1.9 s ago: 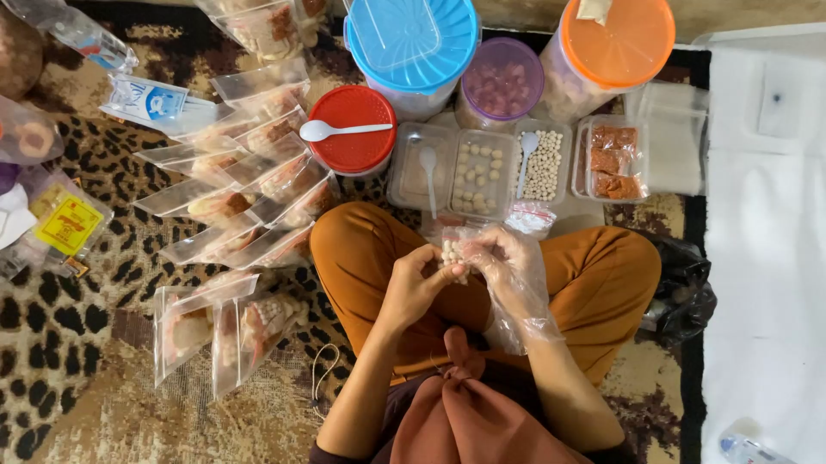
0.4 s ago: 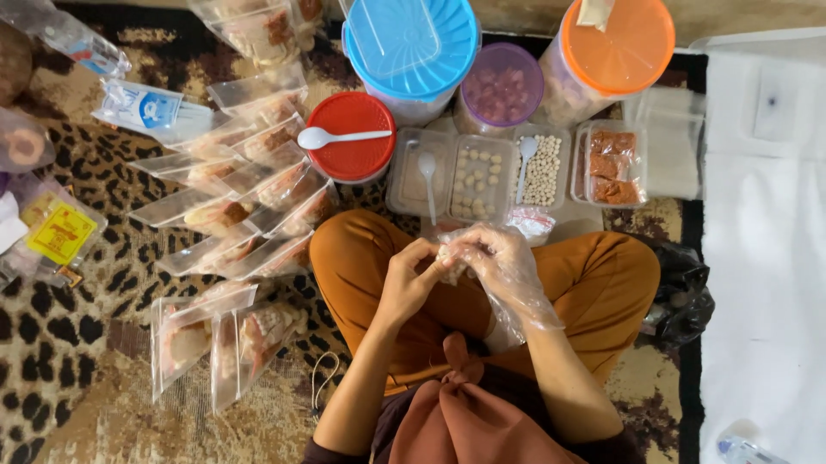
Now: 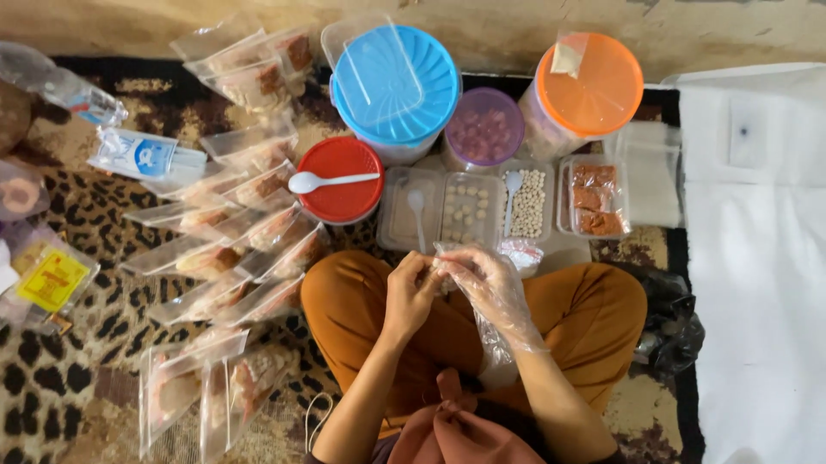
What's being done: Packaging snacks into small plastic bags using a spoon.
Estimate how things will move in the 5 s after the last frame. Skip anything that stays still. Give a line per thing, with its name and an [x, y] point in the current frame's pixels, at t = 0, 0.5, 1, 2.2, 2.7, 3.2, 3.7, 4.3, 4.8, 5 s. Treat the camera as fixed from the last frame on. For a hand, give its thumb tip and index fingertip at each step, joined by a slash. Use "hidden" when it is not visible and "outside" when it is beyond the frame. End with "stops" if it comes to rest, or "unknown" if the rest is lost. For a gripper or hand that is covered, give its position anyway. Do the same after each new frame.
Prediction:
small bag of white snack balls: [447, 267] [569, 61] stops
clear rectangular plastic lid: [372, 71] [372, 71] [372, 71] [536, 189] [533, 202] stops
left hand: [445, 270]/[441, 270] [384, 205]/[399, 202] [395, 197]/[411, 200] [393, 199]/[406, 201] [387, 205]/[398, 205] [393, 214]/[395, 215] [414, 223]/[423, 228] [416, 236]/[406, 222] stops
right hand: [443, 265]/[440, 258] [589, 31]/[589, 41] outside [562, 218]/[576, 184] [552, 227]/[560, 206] [530, 243]/[529, 229] [553, 247]/[556, 247] [520, 270]/[529, 271] [512, 268]/[516, 263] [517, 268]/[522, 268]

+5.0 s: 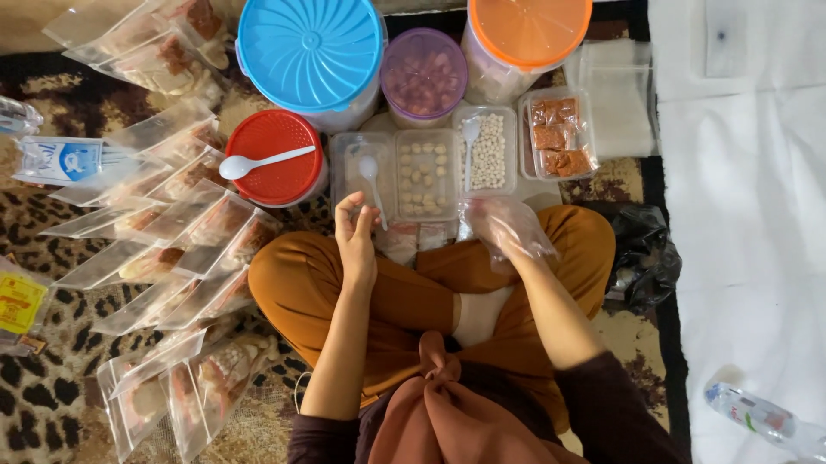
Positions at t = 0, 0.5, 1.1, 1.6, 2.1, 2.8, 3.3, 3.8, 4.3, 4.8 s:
small clear zip bag: hidden [475, 269] [440, 297] [445, 298] [445, 296] [412, 258] [417, 247] [418, 241] [413, 261] [407, 267]
left hand: [364, 207]/[357, 194] [427, 250]/[430, 241] [442, 301]/[443, 292] [442, 298]/[443, 291] [441, 296]/[444, 292] [433, 289]/[431, 284] [417, 286]/[416, 288] [404, 299]/[393, 291] [406, 263]/[383, 233] [420, 292]/[434, 293]
right hand: [479, 223]/[486, 222] [479, 259]/[482, 249] [450, 282]/[445, 276] [444, 289]/[444, 281] [448, 286]/[448, 278] [437, 295]/[436, 299] [441, 267]/[450, 276] [443, 275]/[429, 279] [438, 274]/[444, 290] [438, 277]/[440, 278]

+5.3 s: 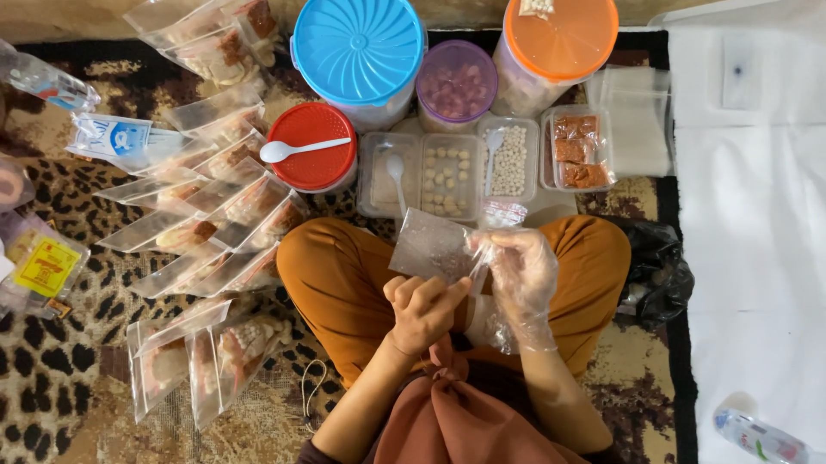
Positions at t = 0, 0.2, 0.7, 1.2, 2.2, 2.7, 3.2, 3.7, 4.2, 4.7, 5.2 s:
small clear zip bag: [432, 246] [439, 252] [452, 259] [443, 237] [438, 201] [397, 171] [380, 159] [382, 163] [400, 166] [402, 155] [400, 159]
round purple lid: [456, 81] [456, 81] [456, 81] [456, 81] [456, 81] [456, 81] [455, 65] [418, 14] [340, 30] [348, 33] [348, 33]
white plastic spoon: [298, 150] [298, 150] [298, 150] [298, 150] [298, 150] [298, 150] [298, 150] [298, 150] [298, 150] [289, 150] [274, 109]
left hand: [446, 295]/[468, 288] [443, 278]/[447, 275] [447, 237]/[440, 249] [455, 242]/[435, 197] [448, 228]/[433, 171] [420, 182]/[392, 145] [399, 160]/[375, 136] [395, 157]/[378, 135] [416, 166]/[397, 142] [412, 173]/[379, 145] [420, 189]/[381, 147]
right hand: [476, 240]/[483, 238] [459, 239]/[478, 234] [452, 246]/[470, 230] [451, 248]/[460, 224] [442, 214]/[460, 173] [422, 143]/[430, 136] [426, 117]/[438, 94] [399, 35]/[420, 28] [328, 89]/[333, 77] [309, 154]/[311, 145] [323, 125]/[301, 117]

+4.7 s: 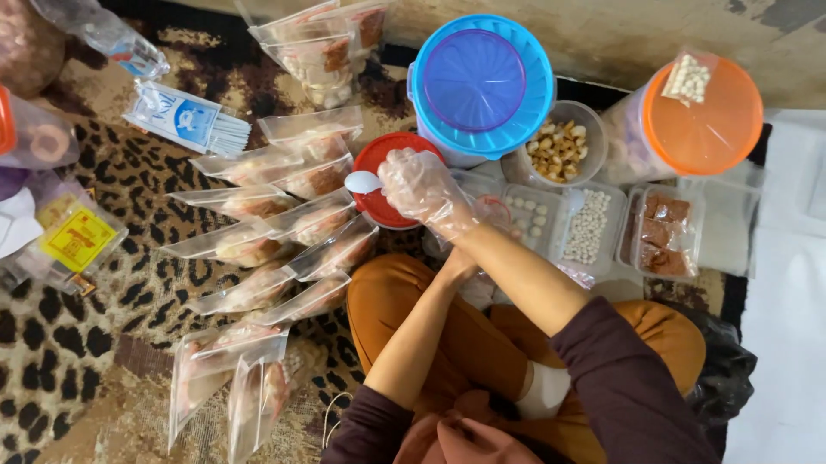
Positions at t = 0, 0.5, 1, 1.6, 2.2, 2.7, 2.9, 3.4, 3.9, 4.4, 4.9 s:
white plastic spoon: [370, 183] [397, 166] [570, 177] [571, 150] [545, 169] [538, 141] [541, 140] [548, 135] [555, 130] hidden hidden
left hand: [501, 240]/[466, 196] [501, 253]/[465, 197] [507, 236]/[484, 201] [509, 234]/[487, 201] stops
right hand: [389, 190]/[395, 183] [445, 193]/[421, 178] [587, 159]/[590, 172] [596, 130]/[595, 144] [558, 152]/[560, 158] [553, 128]/[555, 144] [535, 144]/[543, 162] [577, 116]/[577, 119] [579, 124]/[582, 138] [576, 121]/[574, 138] [586, 121]/[587, 132]

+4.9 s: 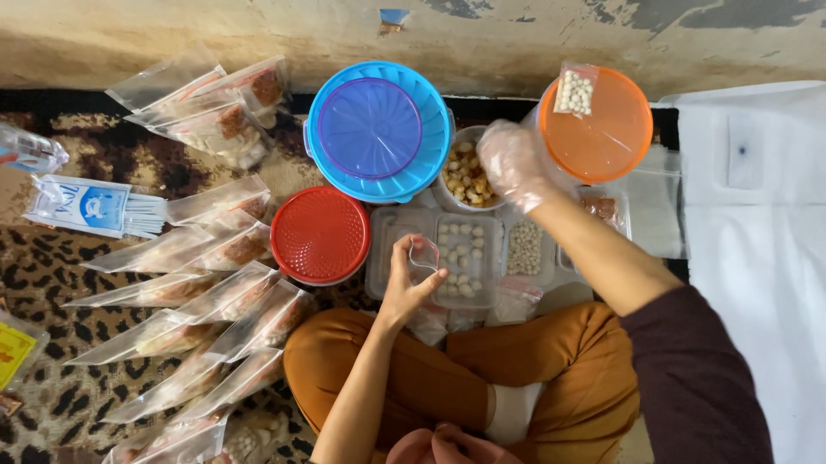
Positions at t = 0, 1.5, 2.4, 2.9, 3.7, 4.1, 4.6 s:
white plastic spoon: hidden [486, 200] [459, 195] [472, 180] [483, 171] [488, 166] [468, 175]
right hand: [497, 143]/[502, 153] [504, 170]/[511, 176] [486, 191]/[500, 198] [495, 176]/[493, 188] [490, 179]/[498, 164] [513, 186]/[512, 180] [504, 172]/[520, 180]

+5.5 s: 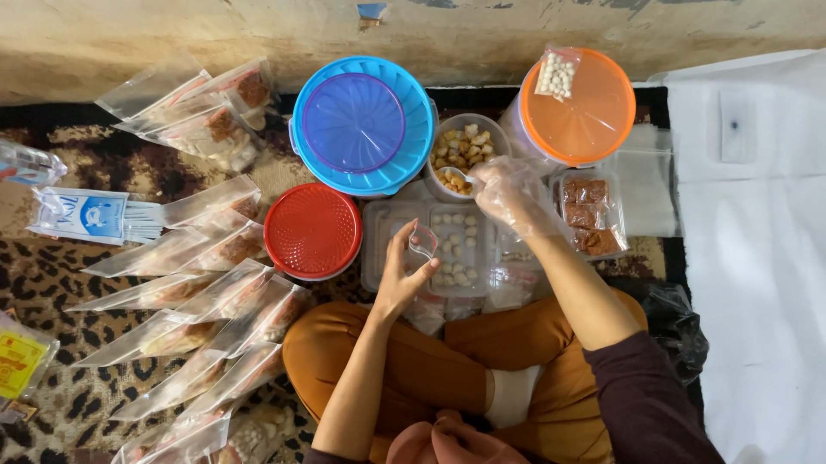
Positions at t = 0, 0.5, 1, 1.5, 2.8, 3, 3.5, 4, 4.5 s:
white plastic spoon: [460, 175] [470, 182] [477, 178] [446, 253] [438, 257] [444, 255] [457, 203] [467, 163] hidden
left hand: [439, 261]/[415, 220] [439, 263]/[415, 223] [443, 267]/[416, 224] [452, 279]/[430, 231] [401, 240]/[419, 238] [399, 240]/[415, 243] [383, 238]/[398, 242] [386, 235]/[401, 237] [388, 234]/[404, 237]
right hand: [478, 179]/[475, 183] [481, 188]/[478, 184] [494, 190]/[488, 185] [467, 251]/[452, 233] [475, 274]/[463, 264] [485, 266]/[472, 255] [499, 166]/[502, 155] [496, 176]/[485, 169] [492, 166]/[493, 168]

